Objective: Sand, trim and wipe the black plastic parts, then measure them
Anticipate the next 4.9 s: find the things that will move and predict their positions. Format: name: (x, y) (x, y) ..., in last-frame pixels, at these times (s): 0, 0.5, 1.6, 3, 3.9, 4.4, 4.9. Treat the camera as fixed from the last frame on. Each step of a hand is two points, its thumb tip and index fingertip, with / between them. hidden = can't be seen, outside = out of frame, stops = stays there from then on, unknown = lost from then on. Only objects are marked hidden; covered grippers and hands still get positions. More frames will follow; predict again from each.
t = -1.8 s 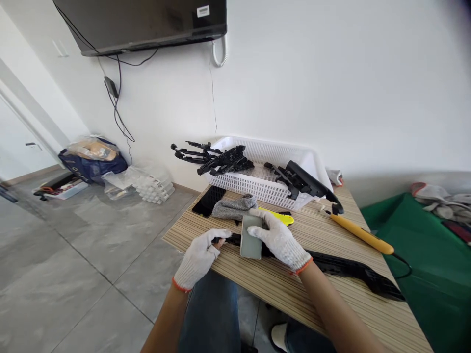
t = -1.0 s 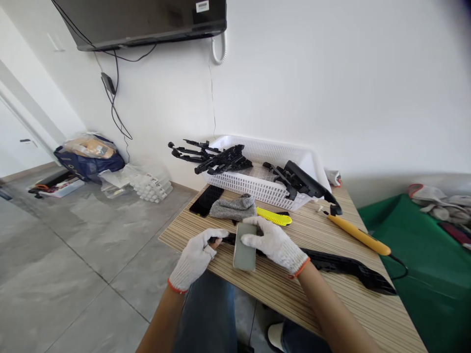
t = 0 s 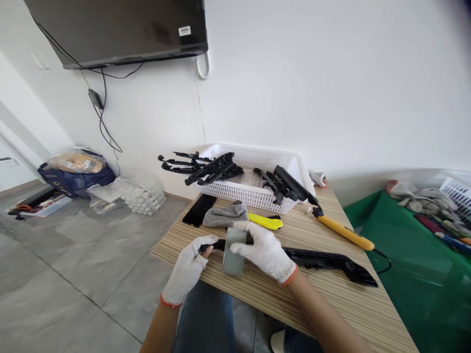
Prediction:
grey and white sanding block: (235, 252) (247, 229) (243, 249) (247, 247) (240, 259) (249, 237) (233, 234)
left hand: (211, 246)/(215, 240) (211, 246)/(215, 240) (213, 250)/(218, 247) (211, 254)/(219, 248) (213, 252)/(220, 248) (213, 252)/(219, 247) (212, 251)/(217, 251)
right hand: (234, 243)/(235, 224) (248, 226)/(248, 214) (245, 238)/(238, 230) (252, 238)/(244, 220) (241, 239)/(234, 224) (255, 231)/(245, 230) (248, 233)/(238, 222)

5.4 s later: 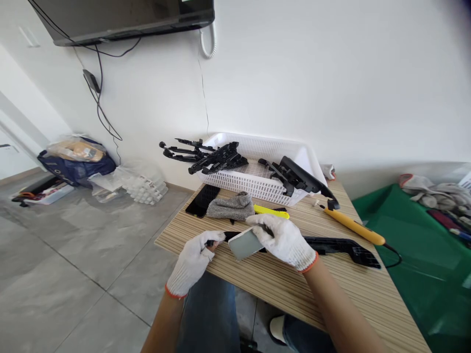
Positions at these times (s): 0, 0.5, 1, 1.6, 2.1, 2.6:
grey and white sanding block: (247, 242) (243, 236) (249, 242) (250, 231) (273, 218) (307, 211)
right hand: (257, 227)/(248, 220) (244, 225)/(244, 210) (250, 224)/(247, 217) (254, 218)/(252, 211) (283, 202)/(283, 201) (321, 200)/(330, 204)

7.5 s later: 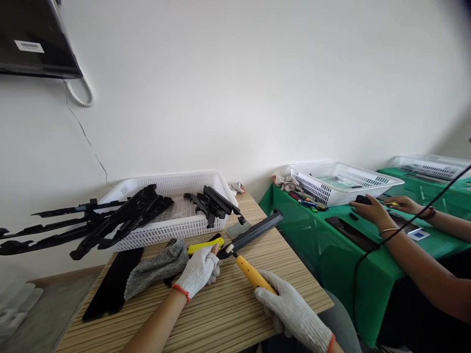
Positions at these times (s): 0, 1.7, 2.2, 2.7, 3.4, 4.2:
yellow corded rotary tool: (256, 277) (294, 243) (294, 238) (286, 249) (273, 268) (255, 285)
right hand: (256, 291)/(250, 276) (288, 233)/(289, 240) (291, 227)/(290, 236) unknown

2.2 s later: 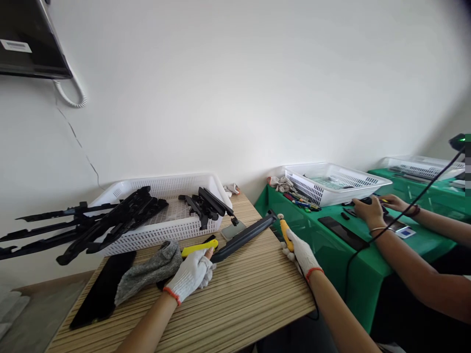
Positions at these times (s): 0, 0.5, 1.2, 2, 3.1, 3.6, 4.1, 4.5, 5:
yellow corded rotary tool: (288, 238) (280, 250) (267, 269) (248, 286) (243, 288) (254, 280) (273, 264) (278, 251) (271, 221)

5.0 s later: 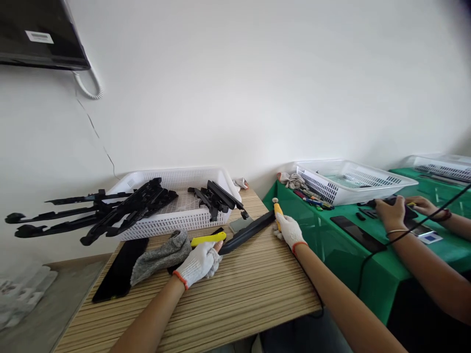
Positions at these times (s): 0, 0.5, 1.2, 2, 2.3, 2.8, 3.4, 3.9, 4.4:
yellow corded rotary tool: (280, 217) (290, 215) (288, 220) (290, 220) (290, 219) (292, 225) (290, 226) stops
right hand: (277, 213)/(276, 217) (285, 214)/(285, 220) (284, 217)/(285, 225) (285, 217)/(285, 226) (286, 219)/(285, 226) (291, 221)/(286, 230) (288, 221)/(285, 232) (288, 224)/(286, 235) (286, 224)/(286, 237)

